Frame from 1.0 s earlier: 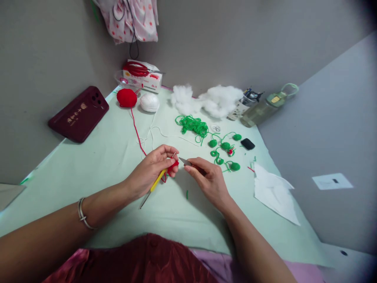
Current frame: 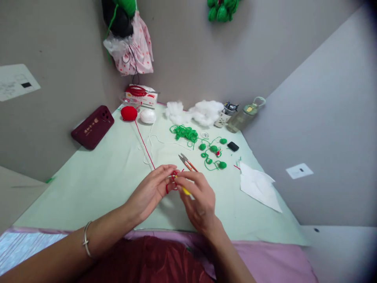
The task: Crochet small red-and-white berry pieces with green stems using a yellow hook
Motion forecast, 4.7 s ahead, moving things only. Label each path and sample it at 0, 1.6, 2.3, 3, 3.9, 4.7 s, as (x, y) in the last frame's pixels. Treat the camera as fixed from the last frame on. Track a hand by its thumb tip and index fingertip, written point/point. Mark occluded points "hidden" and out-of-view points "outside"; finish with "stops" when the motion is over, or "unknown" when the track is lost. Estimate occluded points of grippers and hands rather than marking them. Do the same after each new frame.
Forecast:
yellow crochet hook: (186, 191) (205, 189) (209, 191) (216, 190) (195, 178) (198, 180)
small red crochet berry piece: (173, 180) (187, 186) (193, 199) (202, 197) (180, 194) (187, 196)
red yarn strand: (145, 147) (151, 183) (143, 172) (167, 143) (166, 162) (149, 168)
white yarn strand: (150, 144) (150, 144) (150, 144) (160, 138) (160, 138) (164, 157)
left hand: (175, 169)/(176, 169) (159, 149)/(150, 170) (140, 154)/(138, 153) (190, 149)/(189, 144) (175, 168)/(175, 163) unknown
right hand: (181, 185)/(172, 181) (188, 182)/(189, 183) (194, 193)/(196, 193) (204, 192)/(202, 190) (182, 180)/(181, 184) (185, 182)/(184, 185)

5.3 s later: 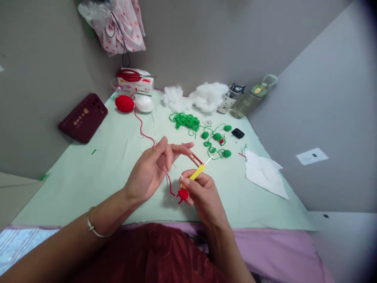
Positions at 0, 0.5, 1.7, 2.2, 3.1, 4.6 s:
yellow crochet hook: (197, 172) (222, 185) (196, 173) (198, 171) (213, 193) (222, 193)
small red crochet berry piece: (183, 194) (191, 182) (185, 196) (189, 195) (184, 184) (190, 190)
white yarn strand: (162, 153) (179, 172) (170, 177) (174, 183) (181, 166) (181, 167)
left hand: (169, 142)/(171, 171) (186, 172)/(191, 165) (163, 146)/(184, 148) (178, 171)/(182, 178) (192, 172)/(192, 161) (194, 181)/(194, 162)
right hand: (182, 177)/(182, 181) (200, 177)/(197, 176) (179, 177)/(176, 180) (182, 174)/(178, 180) (190, 180)/(185, 175) (198, 182)/(192, 179)

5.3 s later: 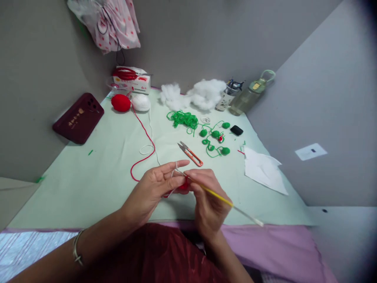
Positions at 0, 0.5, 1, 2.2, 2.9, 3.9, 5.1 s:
yellow crochet hook: (216, 195) (223, 175) (216, 180) (215, 180) (214, 177) (210, 185) (210, 184)
right hand: (192, 182)/(189, 176) (209, 171)/(204, 174) (194, 174)/(188, 173) (198, 174)/(191, 175) (195, 173)/(190, 173) (188, 177)/(183, 174) (190, 173)/(186, 171)

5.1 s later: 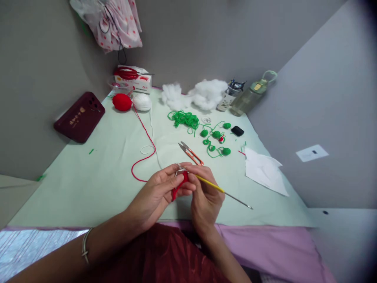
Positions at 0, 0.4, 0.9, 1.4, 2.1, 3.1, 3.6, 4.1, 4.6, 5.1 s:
yellow crochet hook: (211, 184) (217, 172) (222, 172) (224, 176) (228, 185) (225, 191) (227, 188) (225, 192) (198, 226) (215, 206)
small red crochet berry piece: (183, 178) (183, 177) (183, 179) (182, 179) (179, 179) (179, 177) (179, 178) (180, 179) (176, 174) (180, 177)
left hand: (189, 175)/(191, 168) (184, 172)/(187, 166) (183, 172)/(188, 168) (183, 171)/(187, 168) (185, 177)/(185, 167) (183, 173)/(181, 167) (183, 175)/(183, 168) (184, 176)/(183, 169) (183, 173)/(179, 166) (186, 176)/(185, 157)
right hand: (191, 173)/(187, 171) (204, 169)/(197, 169) (206, 171)/(197, 174) (207, 174)/(198, 177) (206, 179)/(196, 180) (202, 182)/(193, 176) (203, 180)/(193, 177) (200, 184)/(192, 179) (179, 194)/(173, 184) (191, 184)/(185, 180)

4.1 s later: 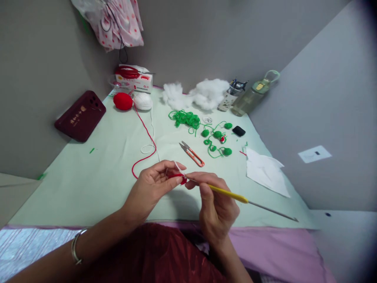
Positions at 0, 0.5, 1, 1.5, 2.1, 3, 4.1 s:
yellow crochet hook: (227, 193) (199, 228) (217, 208) (207, 218) (219, 185) (223, 184) (223, 180)
small red crochet berry piece: (181, 179) (177, 175) (181, 178) (183, 177) (191, 180) (189, 186) (193, 185)
white yarn strand: (178, 167) (175, 165) (177, 163) (177, 162) (175, 160) (176, 162) (171, 177)
left hand: (185, 177)/(184, 170) (184, 174)/(180, 166) (187, 177)/(186, 157) (188, 176)/(183, 154) (178, 165)/(184, 156) (185, 185)/(187, 161) (189, 193)/(189, 171)
right hand: (201, 184)/(193, 180) (180, 194)/(174, 185) (192, 185)/(186, 180) (188, 191)/(184, 184) (196, 176)/(189, 177) (202, 181)/(194, 183) (205, 178)/(198, 180)

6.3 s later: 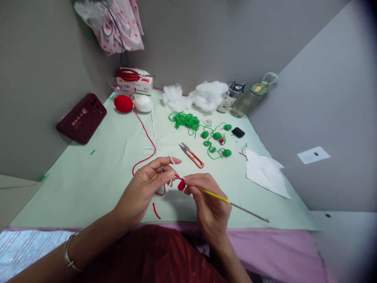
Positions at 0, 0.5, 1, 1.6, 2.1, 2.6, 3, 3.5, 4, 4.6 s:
yellow crochet hook: (215, 195) (217, 204) (211, 212) (199, 226) (225, 199) (220, 187) (198, 209) (198, 210) (225, 185) (218, 181)
white yarn strand: (173, 162) (169, 160) (169, 165) (172, 164) (171, 166) (176, 165) (174, 165) (176, 165) (175, 167) (177, 169)
left hand: (178, 169)/(179, 162) (175, 164)/(176, 160) (185, 181)/(183, 161) (188, 180)/(184, 157) (186, 178)/(183, 159) (190, 184)/(189, 162) (187, 176)/(186, 160) (188, 177)/(187, 162) (182, 177)/(187, 165) (187, 182)/(189, 169)
right hand: (191, 186)/(184, 185) (191, 187)/(183, 183) (189, 188)/(183, 182) (189, 194)/(186, 185) (200, 187)/(193, 184) (198, 179)/(192, 180) (186, 187)/(179, 177) (187, 186)/(181, 176) (203, 180)/(195, 179) (200, 177)/(193, 178)

